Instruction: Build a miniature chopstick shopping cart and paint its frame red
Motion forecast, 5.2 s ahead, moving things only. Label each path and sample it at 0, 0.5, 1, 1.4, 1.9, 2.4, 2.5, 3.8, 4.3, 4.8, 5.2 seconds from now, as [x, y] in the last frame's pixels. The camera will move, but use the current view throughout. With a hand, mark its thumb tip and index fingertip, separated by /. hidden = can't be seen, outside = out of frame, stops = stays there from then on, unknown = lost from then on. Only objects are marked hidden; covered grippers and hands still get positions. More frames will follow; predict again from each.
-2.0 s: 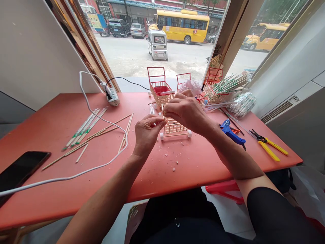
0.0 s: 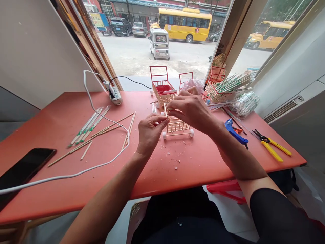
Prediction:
left hand: [170, 119]/[170, 120] [171, 120]/[169, 119] [170, 120]/[167, 113] [147, 113]/[148, 103] [155, 117]/[156, 110] [184, 179]/[187, 170] [175, 184]/[192, 173] [190, 217]/[206, 220] [141, 156]/[143, 161] [204, 181]/[186, 176] [202, 185]/[182, 180]
right hand: [167, 110]/[168, 114] [167, 110]/[167, 111] [168, 109]/[169, 108] [169, 104]/[169, 88] [208, 131]/[209, 137] [175, 178]/[181, 181] [173, 185]/[181, 191] [177, 226]/[168, 198] [235, 148]/[234, 149] [234, 137]/[236, 132] [235, 137]/[234, 131]

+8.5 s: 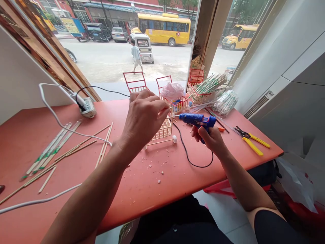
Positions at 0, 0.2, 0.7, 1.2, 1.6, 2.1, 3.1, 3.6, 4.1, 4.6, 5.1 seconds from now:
blue hot glue gun: [199, 121] [199, 120] [198, 121] [198, 121] [198, 121] [198, 121] [199, 122] [200, 125] [212, 131] [221, 135] [221, 135]
right hand: [198, 126]/[194, 135] [198, 125]/[194, 135] [196, 125]/[197, 137] [197, 126]/[201, 138] [195, 126]/[200, 137] [194, 126]/[199, 137] [194, 128]/[199, 136] [198, 133]/[201, 125] [211, 136]/[215, 129] [170, 124]/[170, 122] [168, 123]/[168, 125]

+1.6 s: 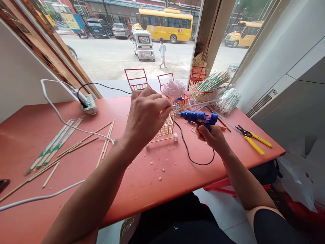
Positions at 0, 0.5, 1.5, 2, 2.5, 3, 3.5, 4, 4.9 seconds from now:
blue hot glue gun: [201, 119] [200, 119] [201, 120] [202, 123] [214, 129] [224, 133] stops
left hand: [170, 104]/[170, 112] [171, 104]/[171, 111] [171, 104]/[172, 112] [170, 104]/[170, 109] [170, 104]/[172, 109] [170, 105]/[171, 110] [172, 108]/[171, 113] [173, 109]/[171, 115] [165, 122]/[167, 127]
right hand: [197, 124]/[202, 136] [197, 125]/[201, 135] [196, 126]/[201, 134] [200, 131]/[203, 123] [212, 134]/[217, 128] [172, 122]/[171, 120] [170, 121]/[170, 123] [170, 122]/[169, 125] [176, 113]/[175, 110]

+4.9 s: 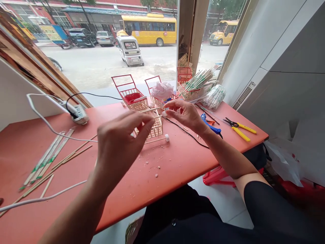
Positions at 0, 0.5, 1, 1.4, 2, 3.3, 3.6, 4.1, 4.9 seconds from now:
left hand: [150, 120]/[153, 124] [167, 124]/[159, 119] [169, 117]/[165, 120] [169, 117]/[164, 122] [166, 118]/[164, 122] [166, 118]/[164, 123] [166, 120]/[161, 121] [131, 122]/[131, 119] [134, 117]/[136, 118]

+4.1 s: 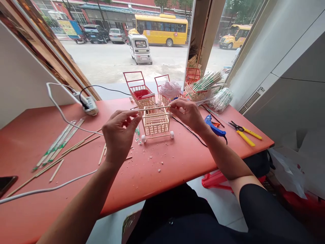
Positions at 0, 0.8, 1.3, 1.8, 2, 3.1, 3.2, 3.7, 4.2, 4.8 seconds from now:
left hand: [140, 116]/[140, 114] [144, 112]/[145, 113] [144, 111]/[145, 114] [142, 113]/[143, 114] [143, 114]/[145, 114] [130, 120]/[134, 118] [137, 131]/[137, 126] [151, 143]/[146, 139] [140, 124]/[139, 121] [147, 113]/[152, 110]
right hand: [167, 108]/[169, 111] [168, 109]/[170, 112] [167, 120]/[170, 118] [163, 120]/[167, 125] [163, 120]/[167, 125] [162, 120]/[167, 125] [162, 120]/[166, 125] [164, 119]/[166, 122] [163, 122]/[166, 125] [163, 121]/[165, 125]

